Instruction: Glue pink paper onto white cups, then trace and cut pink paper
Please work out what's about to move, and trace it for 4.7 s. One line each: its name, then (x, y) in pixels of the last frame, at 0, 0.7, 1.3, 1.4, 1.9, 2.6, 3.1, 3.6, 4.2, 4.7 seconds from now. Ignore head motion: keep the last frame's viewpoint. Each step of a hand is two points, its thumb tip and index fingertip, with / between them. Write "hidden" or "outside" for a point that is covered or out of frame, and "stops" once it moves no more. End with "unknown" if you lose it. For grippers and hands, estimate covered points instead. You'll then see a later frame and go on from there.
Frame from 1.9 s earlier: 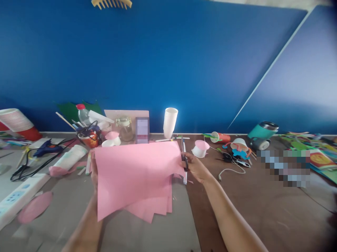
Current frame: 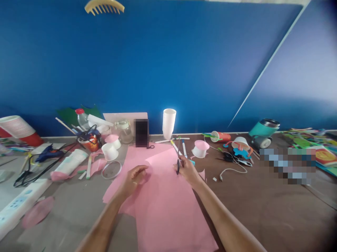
large pink paper sheet: (168, 206) (160, 193) stops
black-handled scissors: (178, 161) (170, 164) (169, 166) (168, 166) (167, 166) (168, 166) (168, 166) (167, 165) (168, 166) (171, 164)
left hand: (147, 171)/(148, 168) (139, 153)/(137, 143) (146, 137)/(133, 132) (148, 134)/(133, 132) (146, 132)/(133, 131) (140, 151)/(136, 143) (141, 147)/(140, 141) (139, 135)/(136, 126) (142, 137)/(140, 130) (144, 156)/(144, 149)
right hand: (171, 166)/(173, 161) (171, 169)/(167, 162) (172, 172)/(166, 163) (172, 172)/(166, 163) (171, 173)/(165, 164) (171, 173)/(165, 164) (171, 173)/(166, 164) (172, 173)/(166, 164) (172, 173)/(166, 164) (173, 169)/(168, 161)

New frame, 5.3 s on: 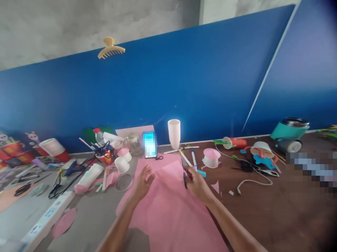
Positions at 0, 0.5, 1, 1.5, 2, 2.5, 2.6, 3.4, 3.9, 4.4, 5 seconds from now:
left hand: (153, 172)/(150, 163) (152, 155)/(148, 147) (152, 157)/(149, 149) (152, 161)/(151, 154) (149, 155)/(146, 147) (150, 159)/(148, 152) (151, 161)/(149, 153) (151, 161)/(149, 154) (150, 161)/(148, 153) (150, 154)/(146, 146) (154, 160)/(153, 152)
right hand: (182, 176)/(178, 168) (181, 180)/(176, 171) (182, 181)/(176, 172) (181, 182)/(175, 173) stops

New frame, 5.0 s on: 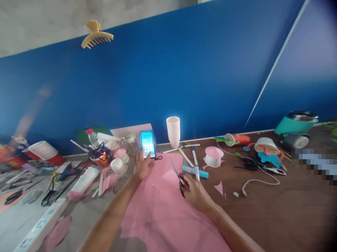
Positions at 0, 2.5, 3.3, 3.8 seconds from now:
large pink paper sheet: (170, 216) hidden (150, 208) (164, 164)
black-handled scissors: (179, 178) (201, 168) (186, 181) (200, 172)
right hand: (182, 187)/(175, 177) (200, 173)/(192, 160) (179, 191)/(179, 177) (195, 166)/(199, 168)

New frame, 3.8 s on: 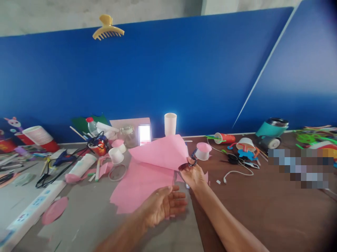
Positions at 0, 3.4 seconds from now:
large pink paper sheet: (161, 153) (162, 196)
black-handled scissors: (191, 161) (182, 164)
left hand: (175, 187)/(180, 191) (114, 178)/(149, 174)
right hand: (188, 156)/(190, 158) (176, 171)/(177, 162)

